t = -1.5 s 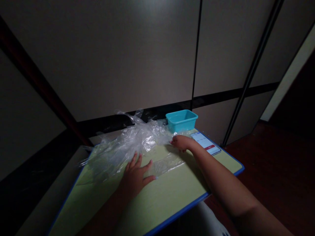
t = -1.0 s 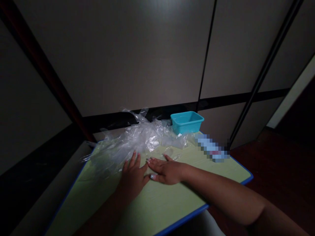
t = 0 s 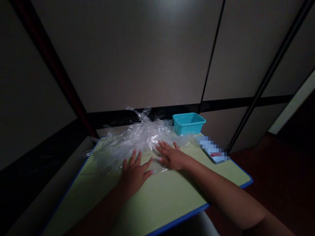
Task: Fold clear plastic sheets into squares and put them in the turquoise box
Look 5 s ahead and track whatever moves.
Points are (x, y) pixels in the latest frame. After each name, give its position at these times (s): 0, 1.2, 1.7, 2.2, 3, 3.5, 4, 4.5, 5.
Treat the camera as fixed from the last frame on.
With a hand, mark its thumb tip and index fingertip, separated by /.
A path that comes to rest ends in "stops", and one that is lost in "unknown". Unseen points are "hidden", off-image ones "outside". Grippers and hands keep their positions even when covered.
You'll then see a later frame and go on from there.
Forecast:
clear plastic sheet: (156, 166) (156, 173) (155, 172) (155, 172) (155, 170) (154, 170) (155, 170) (154, 167) (155, 164)
left hand: (150, 171)/(152, 160) (163, 180)/(159, 160) (158, 177)/(154, 161) (163, 184)/(164, 161) (155, 175)/(152, 159) (163, 181)/(160, 160) (160, 180)/(157, 161) (148, 169)/(152, 156) (149, 168)/(149, 157)
right hand: (159, 161)/(156, 147) (157, 168)/(153, 155) (155, 168)/(153, 156) (157, 171)/(152, 158) (155, 169)/(153, 155) (156, 169)/(153, 156) (155, 169)/(153, 155) (154, 168)/(152, 155) (154, 166)/(152, 151)

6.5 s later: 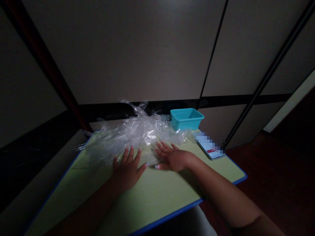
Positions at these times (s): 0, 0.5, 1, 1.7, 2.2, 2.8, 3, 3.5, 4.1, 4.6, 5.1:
clear plastic sheet: (150, 158) (151, 158) (149, 158) (149, 158) (144, 161) (145, 160) (145, 160) (142, 161) stops
left hand: (144, 164)/(140, 151) (144, 164)/(139, 151) (144, 164)/(140, 151) (147, 163)/(148, 147) (151, 177)/(153, 150) (150, 171)/(155, 151) (150, 172)/(155, 152) (149, 170)/(155, 155) (138, 151)/(129, 161) (118, 141)/(134, 140) (120, 141)/(143, 138)
right hand: (156, 169)/(155, 148) (159, 179)/(159, 153) (162, 159)/(160, 144) (166, 144)/(168, 142) (164, 146)/(165, 139) (163, 149)/(164, 141) (163, 149)/(164, 140) (167, 133)/(168, 131) (172, 134)/(175, 133) (170, 138)/(172, 138) (168, 138)/(167, 141)

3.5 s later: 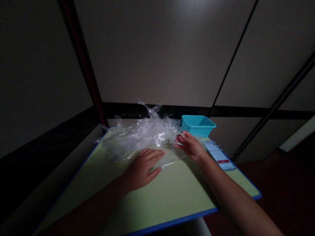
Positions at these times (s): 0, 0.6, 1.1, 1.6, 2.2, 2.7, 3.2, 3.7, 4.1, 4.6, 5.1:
left hand: (160, 170)/(167, 156) (152, 150)/(143, 158) (135, 138)/(149, 139) (138, 138)/(157, 139) (137, 138)/(158, 139) (136, 138)/(159, 139) (137, 139)/(163, 144) (136, 138)/(162, 143) (137, 138)/(161, 142) (136, 138)/(161, 143) (133, 138)/(160, 140)
right hand: (181, 137)/(181, 135) (185, 138)/(188, 138) (184, 142)/(186, 142) (183, 142)/(181, 144) (185, 139)/(179, 142) (181, 140)/(176, 141) (173, 152)/(170, 153) (173, 154)/(170, 155) (171, 153)/(169, 156) (169, 154)/(168, 158) (171, 153)/(167, 153)

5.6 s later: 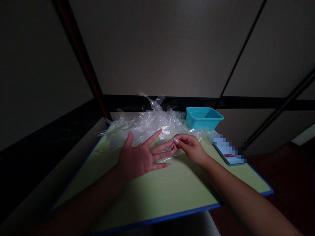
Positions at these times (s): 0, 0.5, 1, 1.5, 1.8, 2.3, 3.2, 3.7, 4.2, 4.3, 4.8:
right hand: (174, 142)/(172, 144) (177, 144)/(171, 143) (179, 143)/(178, 147) (183, 148)/(172, 146) (180, 152)/(175, 154) (179, 189)/(168, 192) (173, 147)/(171, 148) (173, 147)/(168, 138) (165, 161)/(162, 146) (167, 158)/(165, 143) (174, 147)/(175, 134)

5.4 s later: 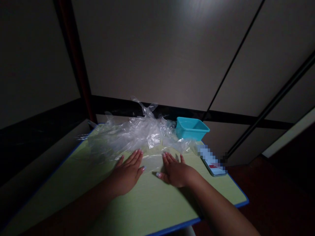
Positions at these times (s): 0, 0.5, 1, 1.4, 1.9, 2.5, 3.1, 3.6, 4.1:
clear plastic sheet: (152, 163) (151, 163) (140, 168) (144, 170) (145, 170) (155, 168) stops
left hand: (142, 169)/(143, 155) (145, 171)/(148, 156) (132, 143)/(132, 146) (140, 171)/(135, 164) (140, 167)/(130, 170) (149, 184)/(159, 166) (151, 192)/(161, 173) (145, 163)/(145, 160) (149, 179)/(157, 167)
right hand: (156, 174)/(163, 154) (159, 162)/(162, 148) (151, 170)/(150, 149) (152, 175)/(150, 154) unknown

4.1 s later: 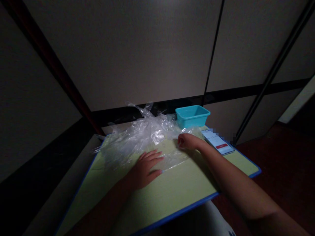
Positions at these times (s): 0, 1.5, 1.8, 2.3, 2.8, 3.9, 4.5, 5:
left hand: (161, 172)/(165, 160) (165, 178)/(170, 160) (163, 177)/(168, 161) (162, 175)/(167, 160) (162, 173)/(167, 161) (164, 167)/(169, 156) stops
right hand: (181, 147)/(179, 144) (180, 146)/(177, 147) (181, 148)/(178, 148) (181, 151)/(179, 152) (178, 152)/(179, 152) (178, 153)/(181, 143) (180, 149)/(182, 138) (167, 157)/(165, 143)

